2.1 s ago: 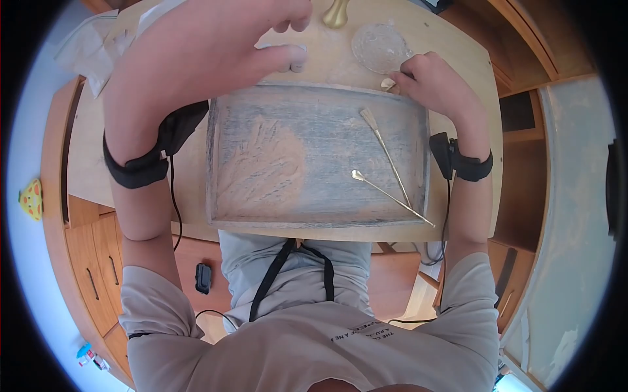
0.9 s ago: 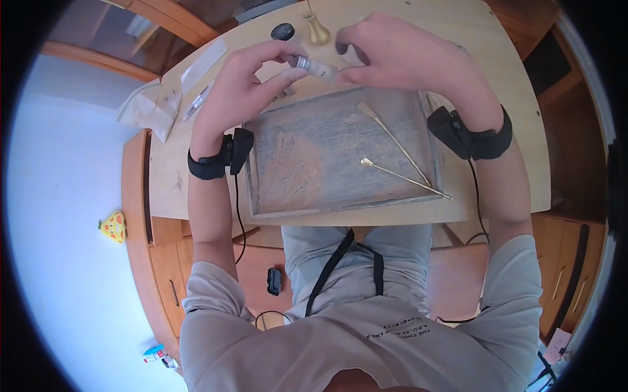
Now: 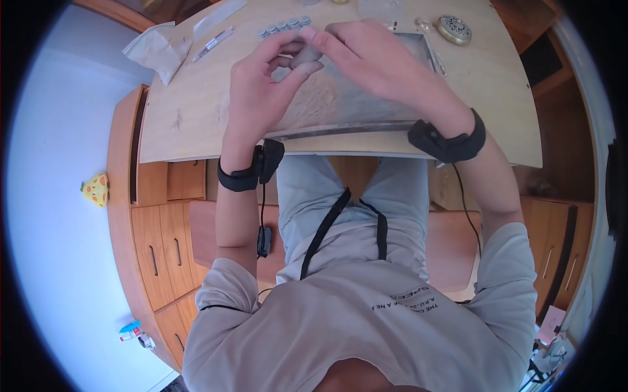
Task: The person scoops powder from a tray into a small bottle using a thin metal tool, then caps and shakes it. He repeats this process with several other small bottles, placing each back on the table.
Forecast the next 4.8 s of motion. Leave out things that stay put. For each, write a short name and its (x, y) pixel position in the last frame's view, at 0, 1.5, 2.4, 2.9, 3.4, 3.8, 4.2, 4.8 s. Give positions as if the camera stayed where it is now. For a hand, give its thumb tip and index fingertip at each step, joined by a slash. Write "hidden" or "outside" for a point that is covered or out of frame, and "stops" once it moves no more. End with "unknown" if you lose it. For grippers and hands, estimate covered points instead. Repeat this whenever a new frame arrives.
small clear bottle: (307, 55) (283, 60) (290, 63) (297, 66) (300, 69) (295, 78) (297, 81) (292, 88)
small silver bottle cap: hidden hidden (299, 52) (310, 53) (315, 55) (371, 70) (415, 86) (471, 116)
left hand: (315, 64)/(306, 36) (292, 60)/(281, 60) (289, 67)/(292, 59) (288, 67)/(295, 66) (284, 71)/(294, 74) (290, 79)/(286, 75) (294, 81)/(289, 72) (285, 87)/(286, 73)
right hand: (307, 38)/(334, 59) (284, 45)/(302, 46) (297, 42)/(320, 52) (307, 59)/(314, 51) (321, 61)/(314, 49) (388, 28)/(383, 18) (457, 76)/(458, 74) (466, 122)/(471, 114)

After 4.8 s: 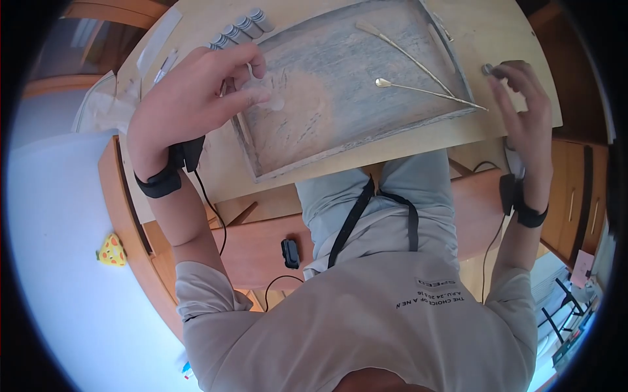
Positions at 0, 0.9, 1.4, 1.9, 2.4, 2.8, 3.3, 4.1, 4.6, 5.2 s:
small clear bottle: (264, 96) (264, 58) (257, 59) (246, 55) (246, 63) (259, 67) (254, 65) (252, 77) (256, 74) (257, 75)
small silver bottle cap: (488, 70) (480, 52) stops
thin gold metal spoon: (432, 93) (357, 81) (328, 76) (307, 77) (336, 91) (337, 77) (317, 103) (302, 105) (322, 88) (311, 102)
left hand: (254, 99)/(249, 80) (241, 66)/(241, 47) (238, 73)/(237, 49) (225, 61)/(243, 35) (238, 67)/(244, 52) (251, 70)/(257, 61) (255, 68)/(254, 55) (250, 81)/(246, 65) (253, 81)/(255, 61) (251, 76)/(243, 63)
right hand: (492, 83)/(494, 71) (392, 109)/(396, 96) (356, 100)/(358, 84) (329, 97)/(327, 99) (358, 113)/(360, 116) (359, 109)/(353, 99) (324, 123)/(318, 126) (314, 130)/(311, 149) (334, 106)/(317, 124) (323, 119)/(314, 143)

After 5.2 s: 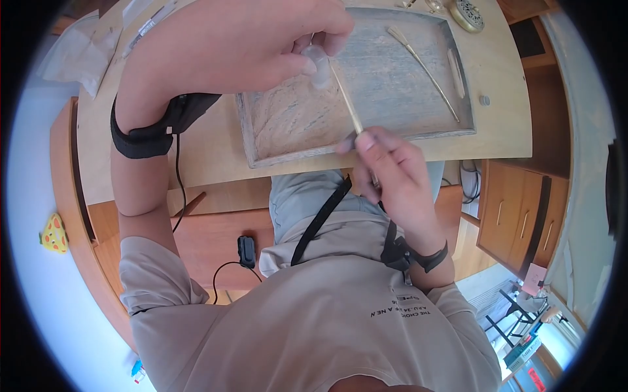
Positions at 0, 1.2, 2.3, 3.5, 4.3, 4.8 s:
thin gold metal spoon: (352, 113) (367, 112) (375, 105) (358, 113) (350, 116) (369, 106)
left hand: (307, 65)/(306, 47) (313, 64)/(321, 51) (322, 58)/(327, 40) (315, 56)/(328, 42) (314, 68)/(329, 58) (303, 54)/(323, 45)
right hand: (364, 135)/(340, 154) (373, 132)/(350, 141) (383, 128)/(356, 135) (368, 142)/(339, 143) (369, 149)/(341, 151) (368, 141)/(343, 146)

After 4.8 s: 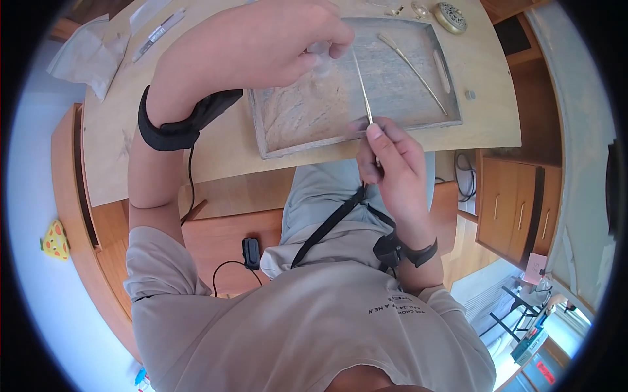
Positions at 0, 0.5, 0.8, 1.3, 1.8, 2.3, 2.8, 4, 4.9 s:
thin gold metal spoon: (366, 100) (350, 111) (371, 92) (355, 98) (350, 97) (360, 100) (350, 101) (366, 96) (346, 103)
left hand: (311, 57)/(327, 49) (300, 54)/(323, 45) (301, 55)/(321, 42) (303, 50)/(327, 37) (304, 53)/(335, 35) (306, 51)/(334, 34) (326, 52)/(328, 39) (312, 62)/(330, 49) (319, 59)/(335, 47)

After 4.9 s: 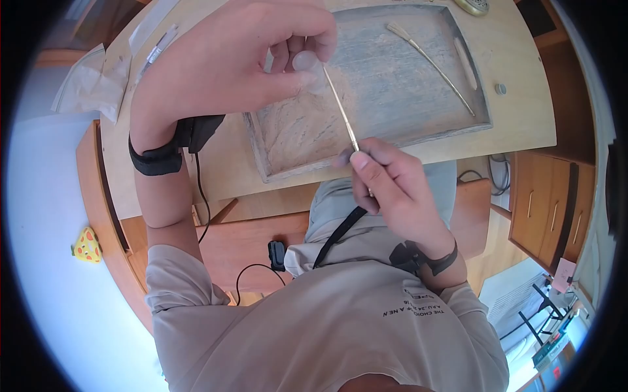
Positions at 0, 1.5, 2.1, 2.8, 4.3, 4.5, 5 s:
thin gold metal spoon: (345, 120) (364, 111) (359, 114) (361, 120) (360, 110) (358, 116) (376, 106)
left hand: (301, 75)/(316, 57) (310, 77)/(311, 53) (306, 77)/(313, 54) (308, 77)/(316, 54) (285, 75)/(290, 59) (291, 84)/(289, 63) (288, 81)/(293, 57)
right hand: (365, 147)/(343, 157) (362, 147)/(340, 159) (362, 147)/(340, 161) (369, 145)/(345, 155) (378, 142)/(353, 156) (376, 149)/(356, 160) (372, 147)/(352, 161)

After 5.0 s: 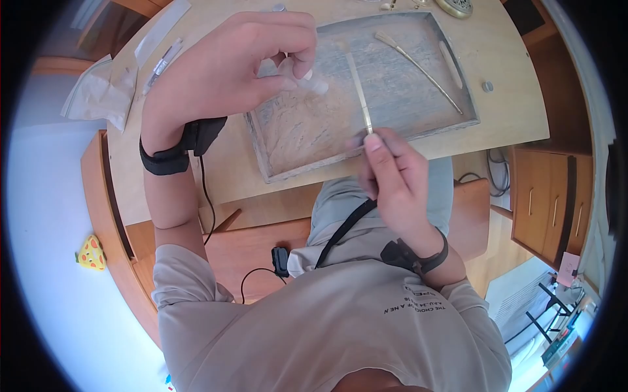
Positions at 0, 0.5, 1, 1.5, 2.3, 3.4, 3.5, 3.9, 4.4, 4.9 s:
small clear bottle: (304, 79) (300, 82) (304, 85) (299, 83) (308, 73) (314, 84) (313, 85) (311, 88) (320, 76) (319, 80)
thin gold metal spoon: (364, 107) (333, 117) (349, 117) (343, 122) (339, 128) (364, 120) (360, 124) (350, 128) (363, 124) (361, 128)
left hand: (285, 88)/(289, 66) (283, 90)/(287, 71) (282, 92)/(282, 69) (281, 89)/(290, 71) (287, 79)/(311, 58) (300, 92)/(324, 83) (299, 92)/(322, 83) (294, 90)/(309, 80) (300, 84)/(313, 57) (302, 85)/(333, 63)
right hand: (362, 143)/(345, 158) (355, 145)/(340, 159) (354, 146)/(340, 163) (359, 148)/(346, 163) (363, 157)/(347, 177) (370, 139)/(352, 154) (375, 135)/(355, 150) (370, 140)/(352, 157) (375, 147)/(356, 161) (377, 168)/(355, 180)

